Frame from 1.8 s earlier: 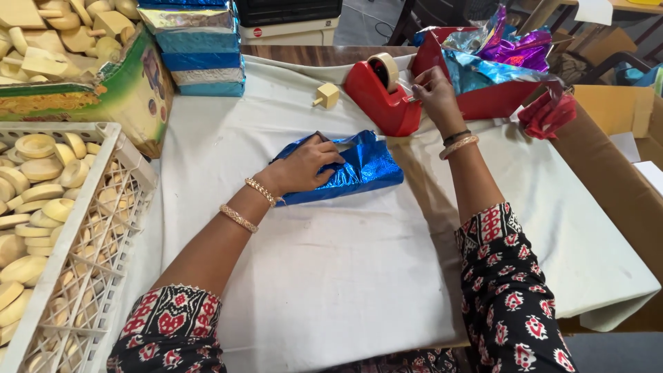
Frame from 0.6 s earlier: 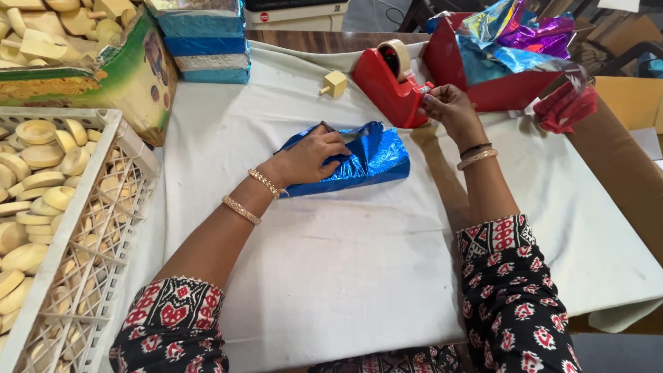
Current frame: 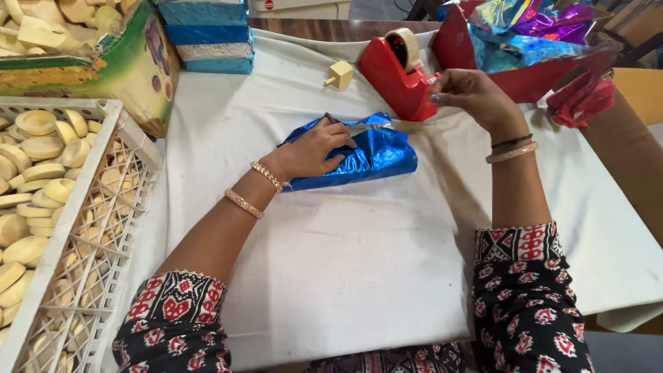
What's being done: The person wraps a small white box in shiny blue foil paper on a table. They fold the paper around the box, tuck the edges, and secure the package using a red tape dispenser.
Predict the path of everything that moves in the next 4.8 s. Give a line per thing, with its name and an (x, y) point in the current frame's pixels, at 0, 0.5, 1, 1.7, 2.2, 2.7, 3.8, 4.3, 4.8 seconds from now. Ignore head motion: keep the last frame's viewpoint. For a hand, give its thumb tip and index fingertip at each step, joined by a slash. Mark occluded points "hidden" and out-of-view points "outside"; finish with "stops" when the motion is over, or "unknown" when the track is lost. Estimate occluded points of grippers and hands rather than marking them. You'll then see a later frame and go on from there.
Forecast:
left hand: (341, 161)/(353, 148) (341, 161)/(348, 146) (344, 161)/(352, 129) (344, 161)/(354, 136) (346, 161)/(348, 157) (344, 168)/(340, 162) (318, 151)/(324, 148) (336, 163)/(355, 148) (334, 162)/(358, 149)
right hand: (432, 100)/(434, 96) (357, 156)/(360, 151) (355, 152)/(355, 137) (358, 145)/(363, 132) (358, 124)/(353, 91) (363, 144)/(357, 138) (367, 156)/(354, 150) (398, 122)/(394, 116) (387, 119)/(389, 111)

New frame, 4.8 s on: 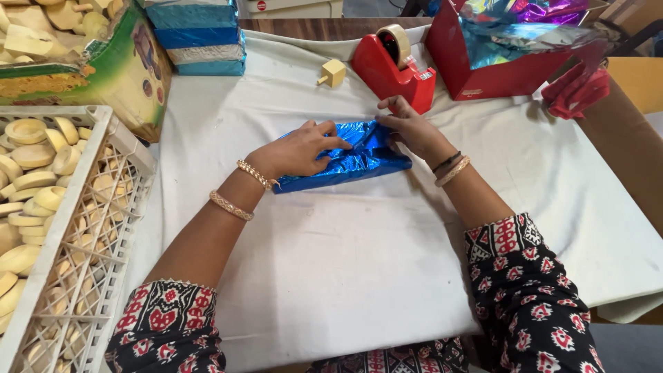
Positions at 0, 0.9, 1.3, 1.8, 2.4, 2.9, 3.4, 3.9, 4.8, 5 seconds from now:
left hand: (327, 162)/(351, 148) (320, 164)/(342, 151) (265, 163)/(292, 122) (286, 154)/(303, 132) (282, 166)/(307, 129) (294, 149)/(309, 129) (293, 138)/(301, 130) (280, 138)/(284, 135) (329, 181)/(340, 157) (331, 179)/(340, 155)
right hand: (379, 117)/(381, 109) (353, 177)/(347, 147) (350, 181)/(339, 151) (352, 179)/(341, 151) (351, 180)/(341, 151) (352, 180)/(339, 150) (352, 180)/(338, 151) (351, 179)/(339, 156) (371, 180)/(355, 144) (373, 177)/(354, 142)

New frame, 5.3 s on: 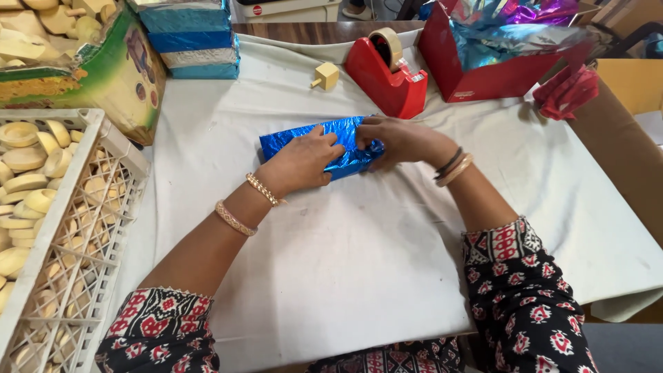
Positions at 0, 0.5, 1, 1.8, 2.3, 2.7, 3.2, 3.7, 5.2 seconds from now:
box wrapped in blue foil: (330, 150) (334, 149) (334, 151) (336, 151) (334, 152) (332, 152) (332, 153) (337, 151) (335, 133)
left hand: (327, 178)/(335, 158) (327, 180)/(335, 159) (328, 180)/(337, 160) (327, 180)/(337, 160) (328, 179)/(335, 159) (328, 179)/(340, 160) (330, 179)/(342, 151) (331, 178)/(331, 159) (346, 133)/(308, 79)
right hand: (374, 169)/(365, 145) (417, 62)/(421, 66) (418, 58)/(418, 60) (418, 96)/(421, 98) (353, 124)/(356, 127) (344, 145)/(347, 140) (343, 152)/(347, 133) (357, 153)/(365, 132) (357, 131)/(356, 80)

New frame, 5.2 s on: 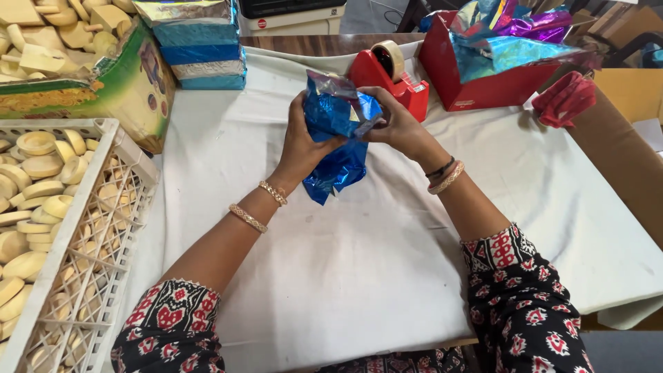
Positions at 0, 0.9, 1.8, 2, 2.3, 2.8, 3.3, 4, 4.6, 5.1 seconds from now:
box wrapped in blue foil: (337, 140) (344, 147) stops
left hand: (348, 139)/(311, 88) (352, 133)/(322, 94) (342, 135)/(342, 93) (342, 134)/(342, 101) (344, 128)/(336, 105) (339, 126)/(335, 109) (352, 124)/(354, 111) (354, 121)/(353, 90) (355, 114)/(346, 100) (360, 113)/(353, 96)
right hand: (358, 138)/(357, 89) (357, 135)/(364, 104) (370, 116)/(385, 88) (362, 135)/(367, 93) (353, 122)/(362, 106) (356, 116)/(364, 100) (360, 117)/(366, 103) (378, 96)/(375, 85) (371, 110)/(389, 76) (369, 107)/(392, 72)

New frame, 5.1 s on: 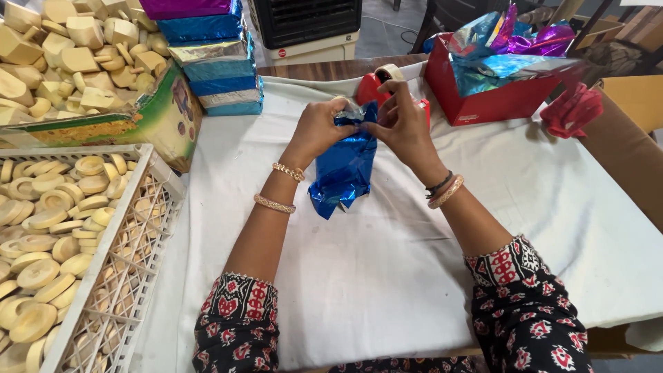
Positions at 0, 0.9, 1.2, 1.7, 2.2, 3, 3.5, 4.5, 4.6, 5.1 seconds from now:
left hand: (359, 128)/(351, 114) (353, 119)/(348, 106) (346, 115)/(350, 106) (343, 105)/(351, 100) (330, 129)/(308, 118) (326, 133)/(306, 121) (326, 131)/(326, 125) (342, 145)/(348, 131) (348, 153)/(349, 133) (353, 165)/(344, 142)
right hand: (366, 122)/(384, 90) (361, 130)/(368, 109) (360, 133)/(365, 116) (360, 136)/(349, 127) (358, 139)/(339, 129) (355, 141)/(334, 130) (361, 140)/(338, 131) (363, 131)/(354, 113) (362, 131)/(354, 113) (331, 112)/(337, 106)

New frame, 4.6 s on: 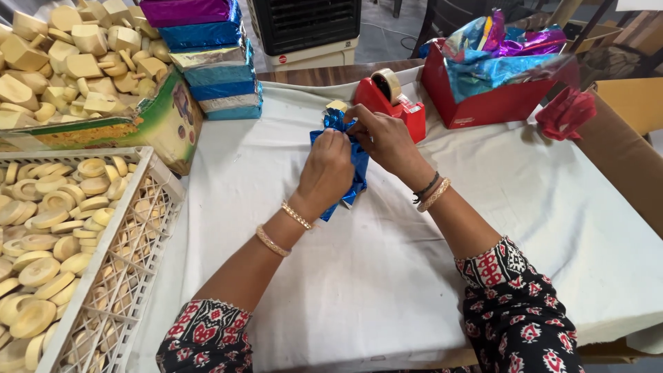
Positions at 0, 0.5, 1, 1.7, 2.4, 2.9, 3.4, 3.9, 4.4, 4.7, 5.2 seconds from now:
box wrapped in blue foil: (351, 169) (342, 159) (339, 155) (336, 163) (336, 167) (337, 168) (338, 171) (339, 170) (333, 164) stops
left hand: (346, 157)/(347, 138) (351, 169)/(342, 146) (352, 167)/(346, 143) (323, 125)/(315, 107) (320, 125)/(325, 122) (332, 133)/(329, 122) (333, 147)/(333, 140) (340, 152)/(339, 131) (337, 142)/(340, 127) stops
right hand: (359, 136)/(350, 118) (329, 117)/(335, 111) (359, 100)/(362, 95) (348, 123)/(346, 110) (351, 124)/(344, 121) (345, 134)/(342, 116) (353, 145)/(343, 136) (356, 152)/(346, 139) (351, 140)/(350, 132) (357, 132)/(355, 122) (413, 95)/(419, 99)

